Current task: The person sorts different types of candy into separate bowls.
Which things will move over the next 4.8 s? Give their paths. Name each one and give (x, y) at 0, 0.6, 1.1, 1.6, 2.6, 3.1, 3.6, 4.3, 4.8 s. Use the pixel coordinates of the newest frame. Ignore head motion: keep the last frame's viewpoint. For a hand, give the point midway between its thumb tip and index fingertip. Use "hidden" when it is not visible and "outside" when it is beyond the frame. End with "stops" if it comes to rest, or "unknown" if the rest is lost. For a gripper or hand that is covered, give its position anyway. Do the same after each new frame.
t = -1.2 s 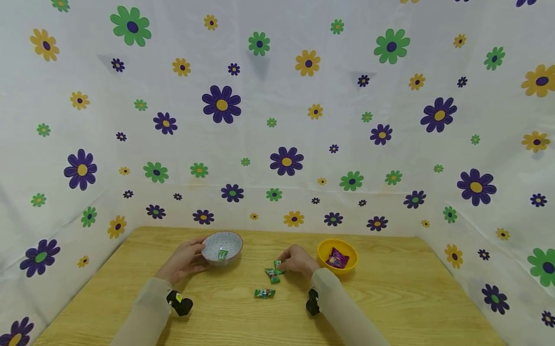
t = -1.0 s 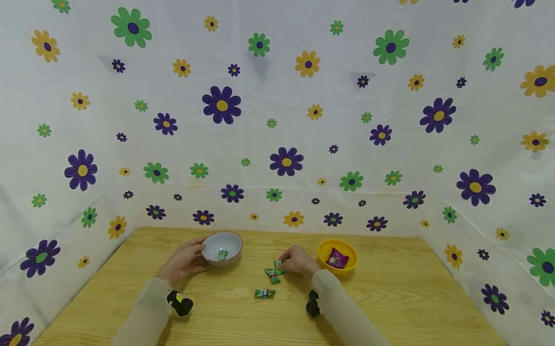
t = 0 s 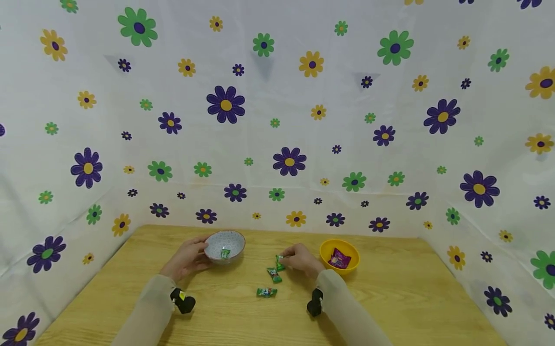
green wrapped candy: (280, 262) (276, 254) (253, 249) (238, 244) (228, 252) stops
right hand: (270, 253) (269, 246) (247, 242) (232, 236) (250, 243) (260, 254) (262, 264) stops

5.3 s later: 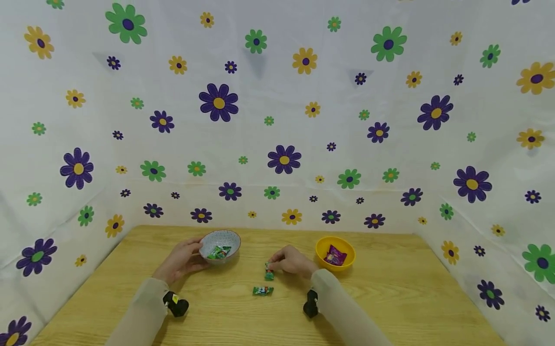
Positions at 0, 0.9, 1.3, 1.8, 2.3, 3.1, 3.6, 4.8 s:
green wrapped candy: (270, 271) (246, 257) (229, 252) (228, 252) stops
right hand: (261, 260) (239, 245) (228, 240) (225, 238) (226, 239) (227, 237) (234, 242) (249, 278)

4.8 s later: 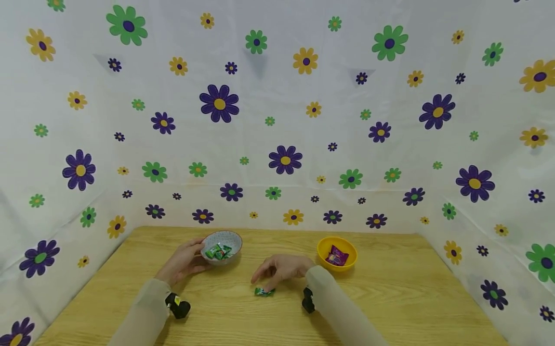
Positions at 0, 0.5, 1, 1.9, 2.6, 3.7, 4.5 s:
green wrapped candy: (265, 291) (264, 292) (264, 291) (258, 277) (246, 257) (232, 248) (229, 250)
right hand: (251, 279) (251, 282) (252, 282) (247, 268) (238, 249) (228, 235) (232, 235)

